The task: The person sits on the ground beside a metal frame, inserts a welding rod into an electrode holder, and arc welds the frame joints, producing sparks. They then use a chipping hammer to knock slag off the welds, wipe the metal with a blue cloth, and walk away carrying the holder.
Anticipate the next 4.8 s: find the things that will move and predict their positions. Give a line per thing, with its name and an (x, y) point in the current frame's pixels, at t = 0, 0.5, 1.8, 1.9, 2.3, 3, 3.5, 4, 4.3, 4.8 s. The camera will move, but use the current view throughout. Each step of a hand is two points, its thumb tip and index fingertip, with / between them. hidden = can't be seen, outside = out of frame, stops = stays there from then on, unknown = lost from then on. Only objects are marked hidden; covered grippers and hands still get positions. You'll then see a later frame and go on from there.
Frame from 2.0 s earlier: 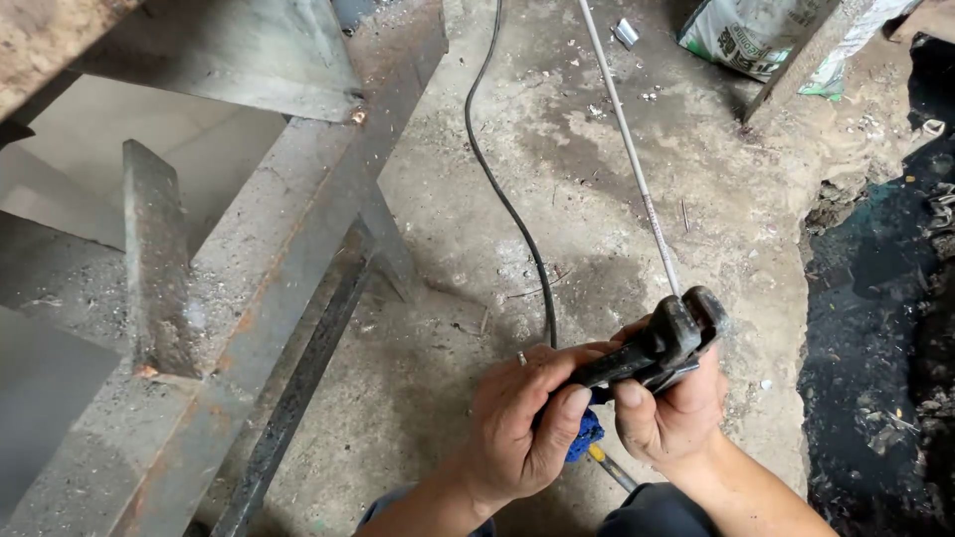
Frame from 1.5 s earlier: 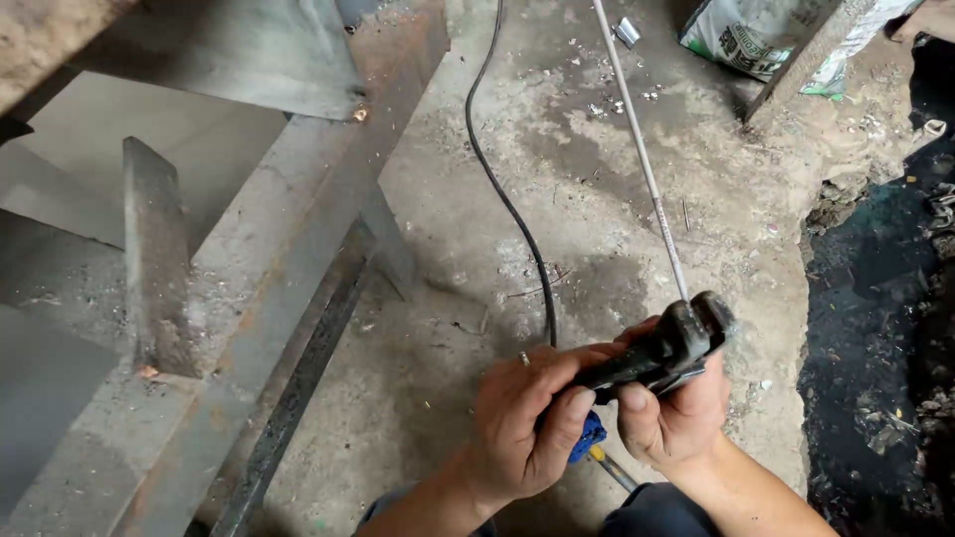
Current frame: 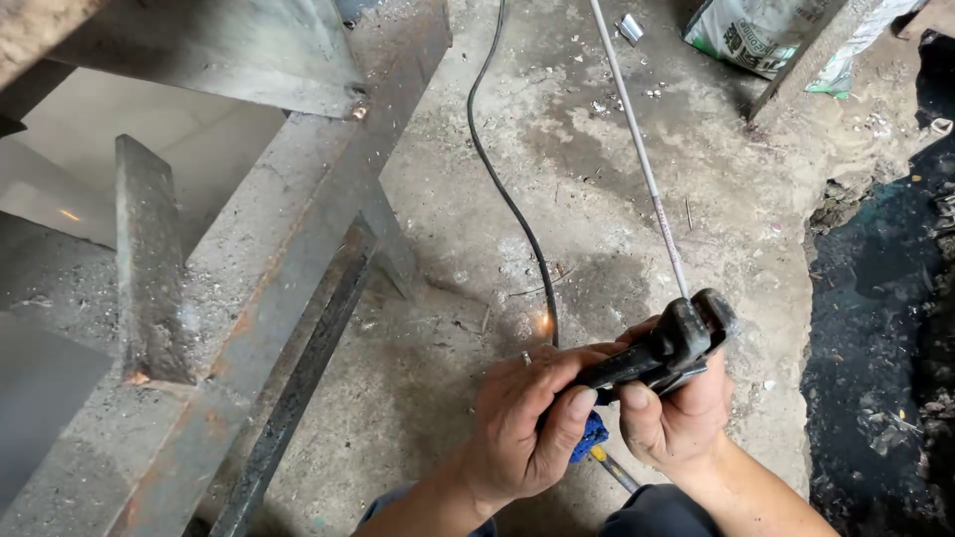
black electrode holder with welding rod: (649, 357) (651, 359) (646, 352) (649, 357) (650, 355) (649, 355) (652, 356) (647, 353) (656, 364) (870, 191)
blue cloth: (589, 434) (590, 434) (590, 431) (588, 435) (590, 433) (590, 434) (592, 435) (592, 431) (597, 436) (527, 324)
left hand: (592, 390)/(603, 356) (591, 390)/(604, 353) (590, 390)/(603, 356) (589, 390)/(604, 356) (593, 389)/(605, 355) (592, 389)/(607, 359) (592, 389)/(607, 357) (592, 389)/(603, 356) (597, 393)/(607, 363) (483, 296)/(506, 287)
right hand: (628, 384)/(649, 332) (632, 383)/(657, 328) (625, 381)/(642, 334) (629, 382)/(648, 331) (629, 382)/(653, 329) (628, 382)/(654, 329) (631, 385)/(652, 331) (631, 382)/(656, 327) (639, 391)/(657, 338) (880, 189)/(818, 191)

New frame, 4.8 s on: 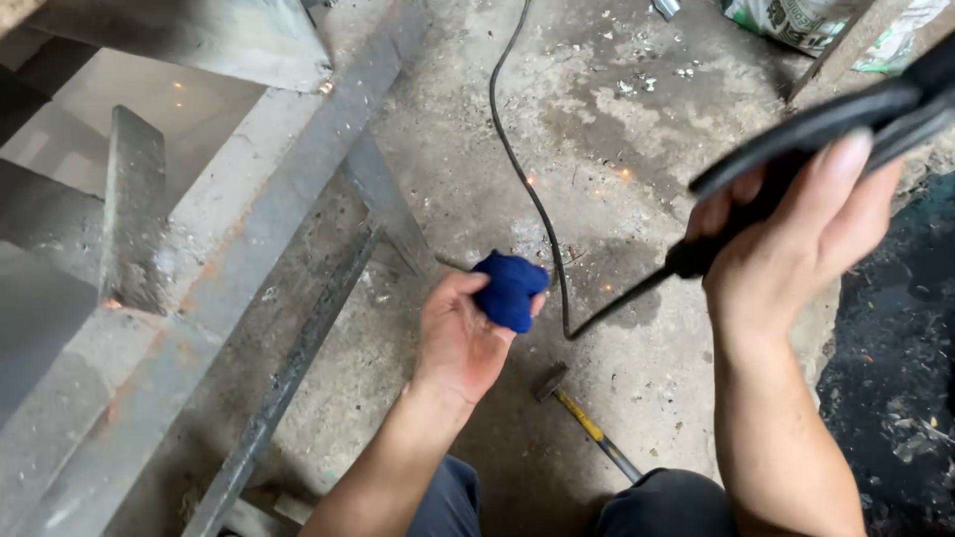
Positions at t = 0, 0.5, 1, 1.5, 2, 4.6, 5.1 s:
black electrode holder with welding rod: (836, 157) (796, 140) (744, 166) (772, 151) (754, 147) (762, 166) (731, 154)
blue cloth: (509, 289) (518, 137) outside outside outside hidden hidden
left hand: (467, 260)/(491, 253) outside outside outside outside unknown
right hand: (841, 154)/(788, 158) (780, 172)/(740, 156) (712, 197)/(706, 161) (750, 169)/(736, 150) (737, 168)/(722, 145) (742, 189)/(719, 158) (726, 164)/(705, 139)

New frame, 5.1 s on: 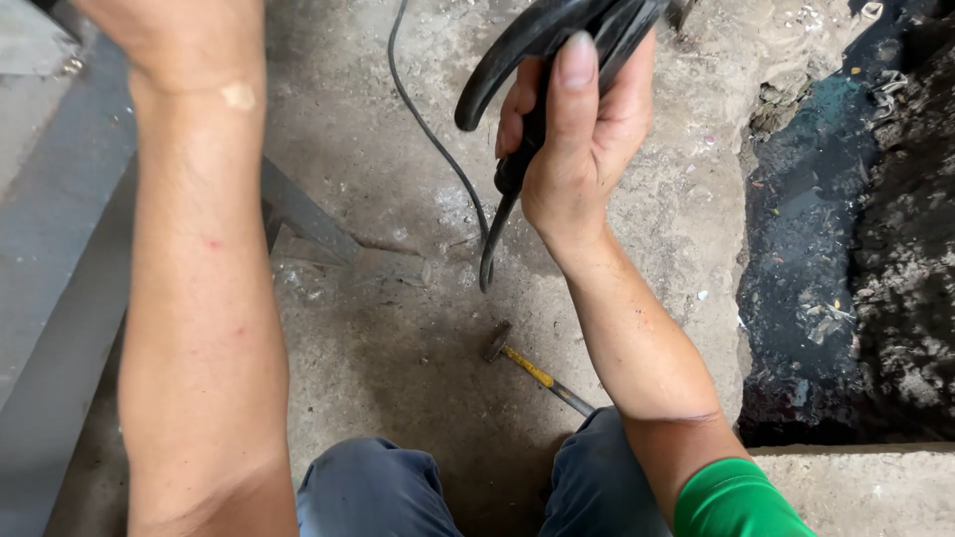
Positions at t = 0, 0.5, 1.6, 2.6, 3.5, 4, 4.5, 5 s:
black electrode holder with welding rod: (589, 45) (573, 45) (522, 256) (485, 252) (499, 247) (489, 244) (490, 241) (547, 289)
blue cloth: hidden hidden (470, 372) (455, 351) (462, 360) (454, 356) (451, 357) (524, 430)
yellow-handled chipping hammer: (534, 371) (534, 371) (549, 389) (529, 72) hidden hidden hidden outside
right hand: (583, 56)/(562, 35) (576, 41)/(553, 40) (578, 425)/(591, 405) (512, 109)/(494, 110) unknown

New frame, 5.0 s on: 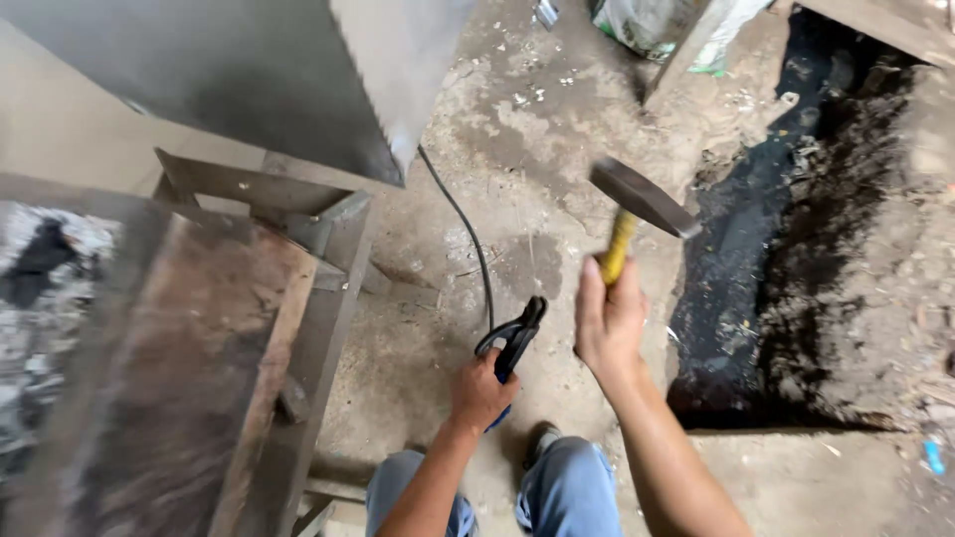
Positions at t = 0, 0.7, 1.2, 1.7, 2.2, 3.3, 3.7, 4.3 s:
black electrode holder with welding rod: (515, 340) (946, 456) hidden hidden outside hidden hidden outside
blue cloth: (500, 416) (804, 520) outside outside outside outside outside outside
yellow-handled chipping hammer: (618, 246) (755, 339) (658, 403) (604, 253) (457, 248) (491, 315) (459, 302) (482, 333)
left hand: (513, 372)/(502, 358) outside/(781, 483) outside outside outside unknown
right hand: (586, 271)/(594, 269) (743, 466)/(737, 471) (624, 415)/(613, 410) (595, 330)/(587, 329) (461, 323)/(466, 315) (467, 322)/(473, 324) (440, 323)/(446, 323) (457, 355)/(469, 353)

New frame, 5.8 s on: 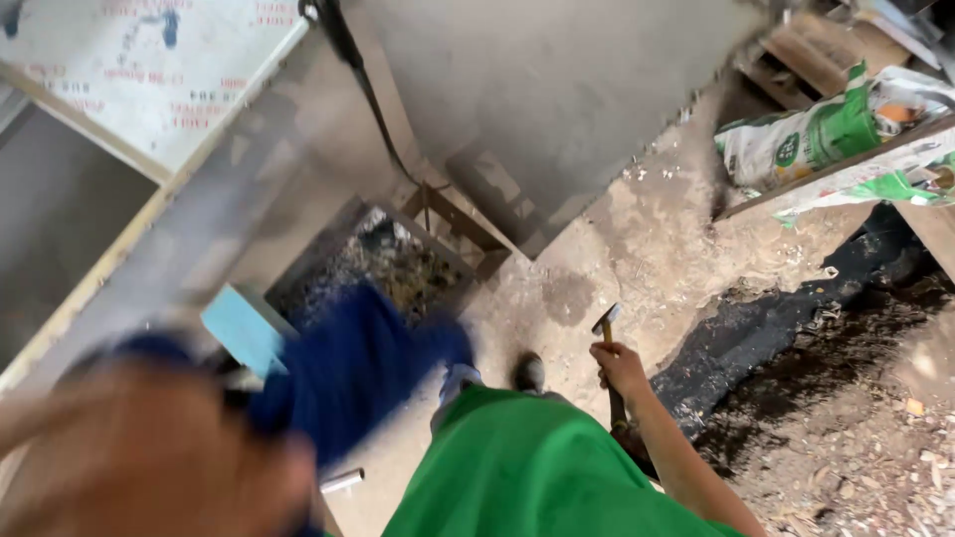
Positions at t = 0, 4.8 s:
blue cloth: (358, 365) (411, 8)
left hand: (298, 146)/(297, 153) outside

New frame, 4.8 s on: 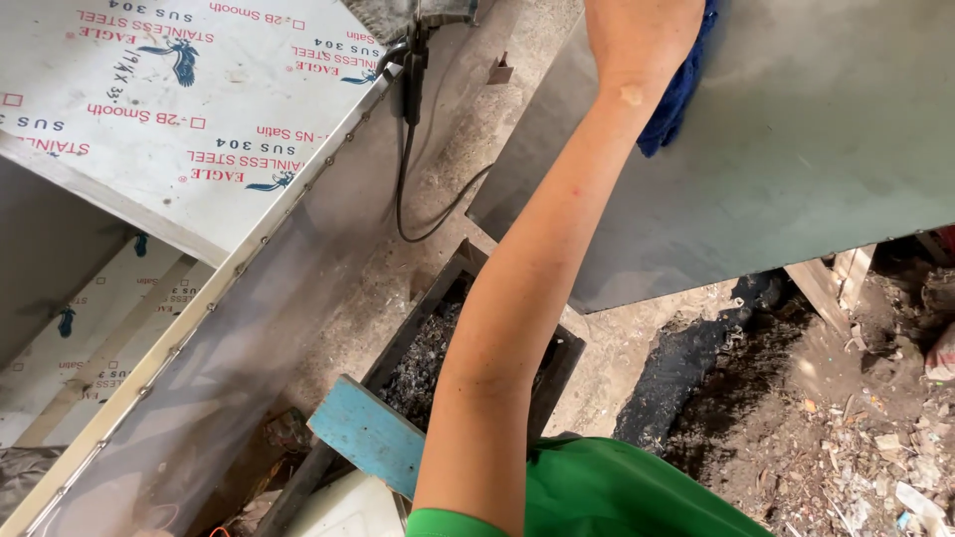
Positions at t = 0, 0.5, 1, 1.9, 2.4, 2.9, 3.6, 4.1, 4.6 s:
blue cloth: (675, 92) (578, 54) (889, 225) outside outside hidden hidden hidden hidden
left hand: outside outside (805, 122)/(835, 142) outside outside unknown

